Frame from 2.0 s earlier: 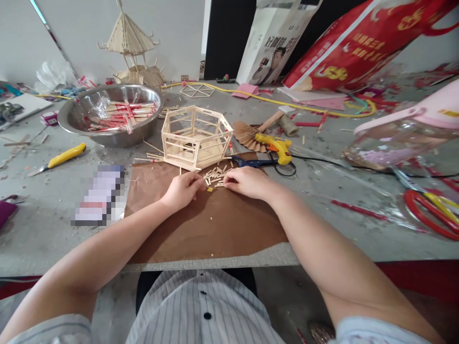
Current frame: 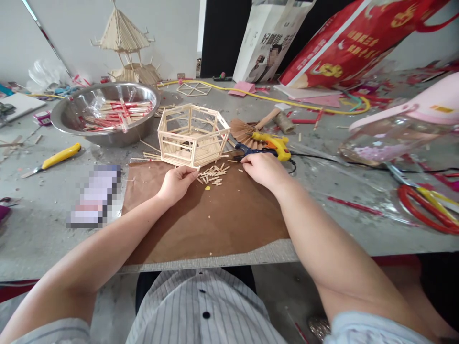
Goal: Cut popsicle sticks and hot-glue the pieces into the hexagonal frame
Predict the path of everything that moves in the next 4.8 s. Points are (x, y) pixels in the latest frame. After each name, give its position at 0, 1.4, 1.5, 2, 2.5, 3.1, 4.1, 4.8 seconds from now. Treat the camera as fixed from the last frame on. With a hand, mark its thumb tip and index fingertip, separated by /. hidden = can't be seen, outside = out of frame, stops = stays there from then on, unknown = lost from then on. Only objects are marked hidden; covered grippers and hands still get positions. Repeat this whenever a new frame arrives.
left hand: (198, 173)/(198, 176) (209, 174)/(209, 174) (209, 174)/(210, 174) (208, 175)/(209, 176) (208, 176)/(209, 177) (206, 173)/(208, 176) (208, 177)/(210, 178) (208, 177)/(210, 179)
right hand: (245, 164)/(240, 165) (209, 168)/(211, 170) (210, 168)/(211, 170) (209, 168)/(210, 171) (209, 168)/(210, 171) (210, 168)/(210, 167) (207, 172)/(205, 170) (206, 173)/(205, 171)

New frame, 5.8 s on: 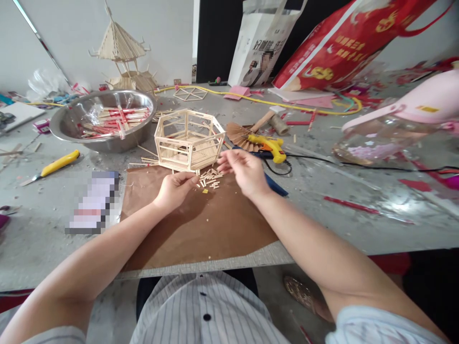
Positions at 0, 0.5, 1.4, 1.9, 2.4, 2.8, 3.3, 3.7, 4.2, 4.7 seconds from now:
yellow hot glue gun: (270, 145) (272, 143) (245, 134) (218, 156) (217, 157) (219, 154) (215, 157) (242, 149) (225, 166) (223, 170)
left hand: (199, 179)/(199, 183) (198, 183)/(199, 186) (204, 197)/(210, 195) (202, 194)/(210, 190) (203, 193)/(207, 189) (202, 191)/(206, 188) (204, 193)/(207, 191) (202, 194)/(201, 195) (189, 181)/(189, 184) (188, 179)/(187, 182)
right hand: (229, 153)/(223, 156) (273, 149)/(279, 151) (238, 162)/(239, 156) (212, 178)/(216, 173) (212, 180)/(214, 176) (214, 178)/(216, 174) (211, 181)/(213, 177) (231, 158)/(230, 161) (220, 176)/(220, 172) (217, 178)/(226, 177)

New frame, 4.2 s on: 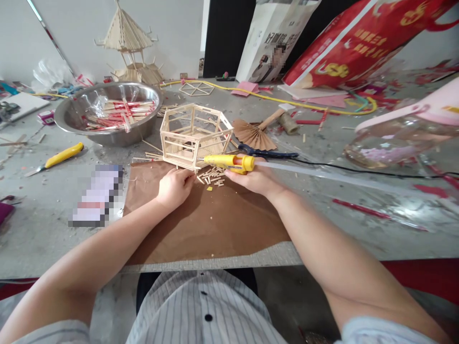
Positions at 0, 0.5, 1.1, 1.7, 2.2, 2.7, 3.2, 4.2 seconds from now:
yellow hot glue gun: (232, 162) (229, 167) (227, 168) (226, 168) (226, 169) (227, 169) (240, 158) (265, 142)
right hand: (226, 173)/(226, 169) (223, 175)/(231, 174) (221, 177)/(228, 175) (221, 177)/(228, 176) (221, 177)/(228, 177) (221, 176)/(228, 176) (229, 166)/(235, 164) (269, 136)/(271, 139)

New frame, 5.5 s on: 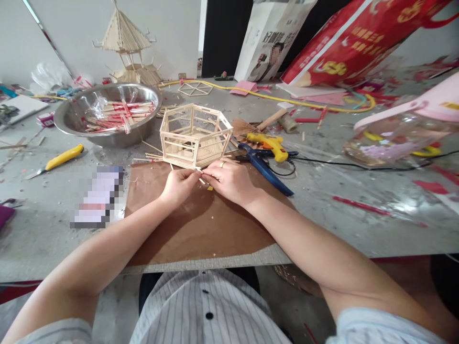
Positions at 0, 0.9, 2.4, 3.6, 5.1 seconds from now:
short wooden stick piece: (199, 171) (211, 161) (212, 169) stops
left hand: (201, 172)/(200, 185) (184, 162)/(185, 156) (196, 170)/(189, 171) stops
right hand: (202, 175)/(202, 176) (212, 162)/(211, 167) (217, 169)/(217, 175) (214, 169)/(214, 172) (211, 169)/(211, 171)

